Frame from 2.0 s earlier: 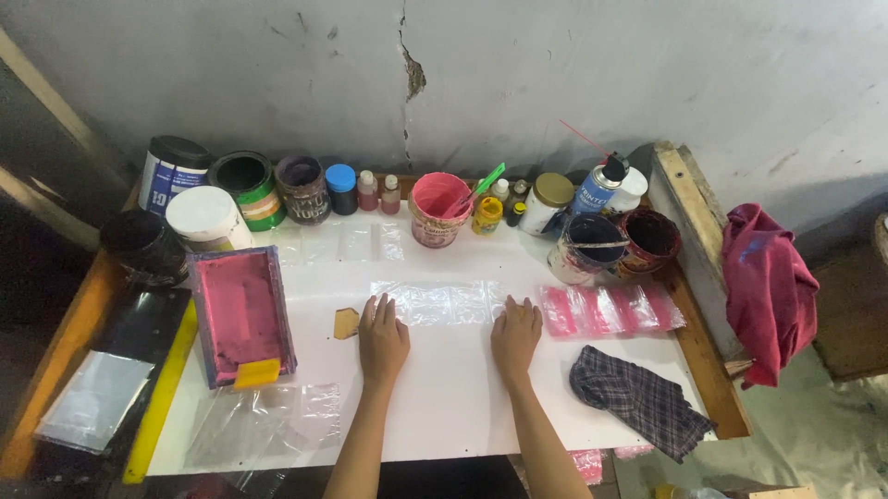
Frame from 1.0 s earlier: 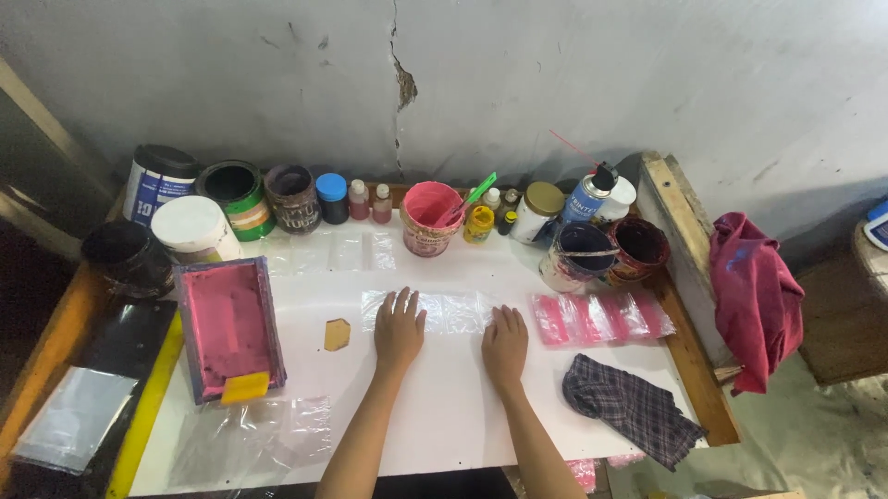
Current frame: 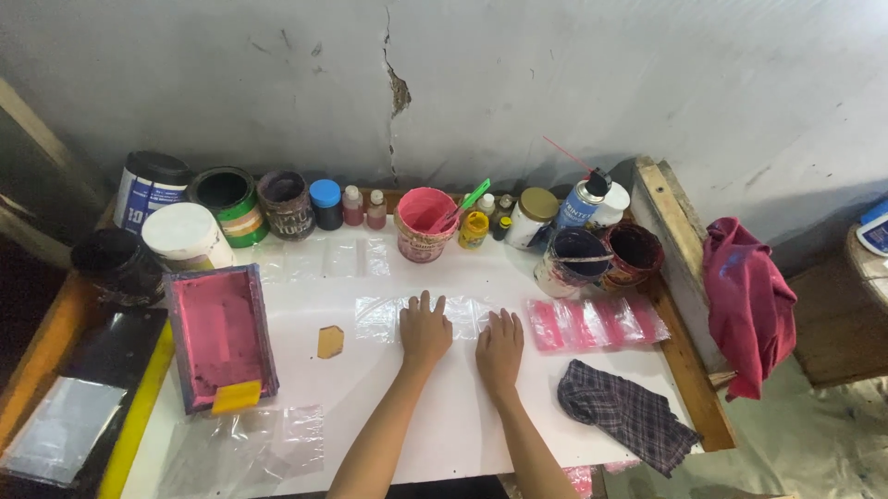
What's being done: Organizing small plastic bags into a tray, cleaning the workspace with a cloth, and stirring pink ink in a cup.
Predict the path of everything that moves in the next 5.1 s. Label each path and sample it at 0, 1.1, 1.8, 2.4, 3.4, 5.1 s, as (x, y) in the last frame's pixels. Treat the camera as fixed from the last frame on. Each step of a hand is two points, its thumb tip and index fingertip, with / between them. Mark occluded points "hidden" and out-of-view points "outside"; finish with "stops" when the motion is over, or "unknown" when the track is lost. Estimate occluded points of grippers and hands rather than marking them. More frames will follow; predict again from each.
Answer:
pink screen-printing frame: (221, 337) (221, 337) (221, 337) (224, 338) (453, 310) (479, 312)
yellow squeegee: (236, 396) (236, 396) (236, 396) (241, 396) (461, 365) (495, 357)
left hand: (444, 317)/(443, 298) (389, 327)/(378, 310) (390, 331)/(377, 307) (205, 371)/(171, 367) (427, 344)/(418, 330) unknown
right hand: (489, 329)/(491, 314) (489, 328)/(491, 314) (493, 331)/(494, 315) (358, 369)/(348, 350) (489, 350)/(489, 339) (526, 342)/(526, 329)

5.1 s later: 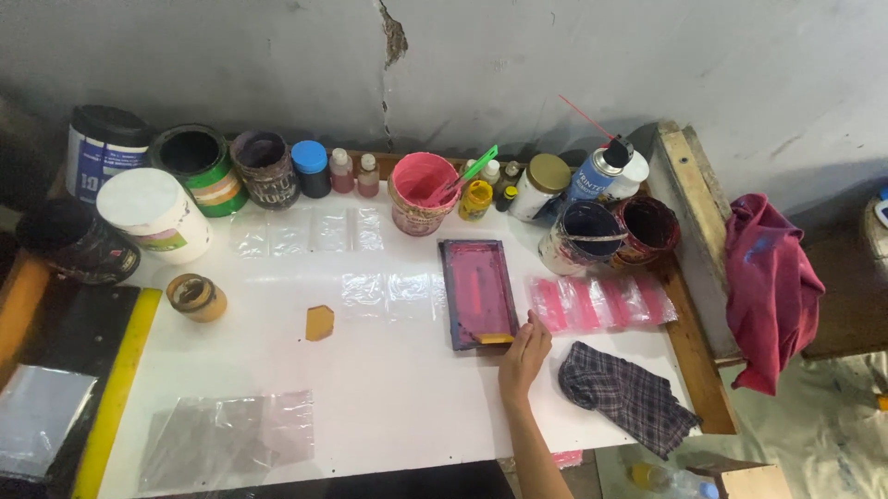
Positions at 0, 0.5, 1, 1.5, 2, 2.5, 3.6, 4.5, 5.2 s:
green-handled spatula: (466, 175) (466, 175) (466, 175) (461, 184) (529, 298) (495, 326) (487, 343) (516, 330) (486, 218)
right hand: (528, 327)/(529, 312) (533, 329)/(530, 312) (485, 217)/(493, 205) (490, 171)/(477, 175) (558, 320)/(545, 315) (506, 370)/(500, 349) (510, 385)/(494, 374) (564, 359)/(551, 353) (533, 234)/(522, 234)

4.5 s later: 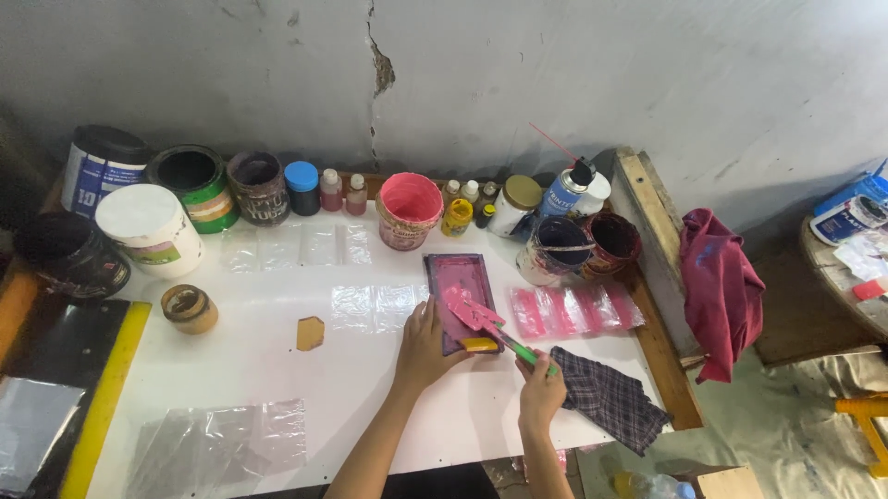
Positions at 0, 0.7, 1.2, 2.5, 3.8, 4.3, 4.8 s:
yellow squeegee: (479, 344) (479, 344) (479, 344) (458, 290) (463, 294) (465, 277) (460, 281)
green-handled spatula: (499, 334) (471, 227) (434, 217) stops
right hand: (545, 356)/(533, 352) (514, 237)/(504, 238) (472, 243)/(480, 237) (465, 294)/(451, 285) (457, 292)/(460, 306) (460, 279)/(466, 292) (457, 276)/(462, 283)

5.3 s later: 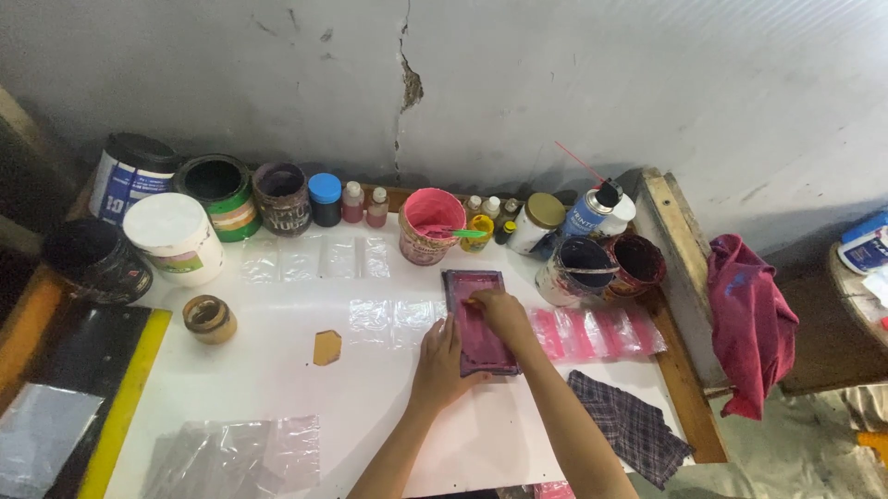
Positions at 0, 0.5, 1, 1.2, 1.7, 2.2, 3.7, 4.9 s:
yellow squeegee: (473, 302) (479, 340) (478, 319) (473, 305) (476, 334) (480, 315) (485, 347) hidden
left hand: (491, 375)/(455, 319) (492, 375)/(458, 319) (494, 379)/(460, 322) (492, 378)/(459, 323) (494, 378)/(459, 322) (493, 378)/(459, 321) (466, 342)/(460, 313) (462, 335)/(454, 311)
right hand: (471, 301)/(468, 299) (478, 347)/(478, 343) (483, 322)/(474, 318) (471, 303)/(465, 299) (480, 335)/(468, 332) (487, 318)/(474, 316) (484, 355)/(481, 345) (477, 324)/(478, 323)

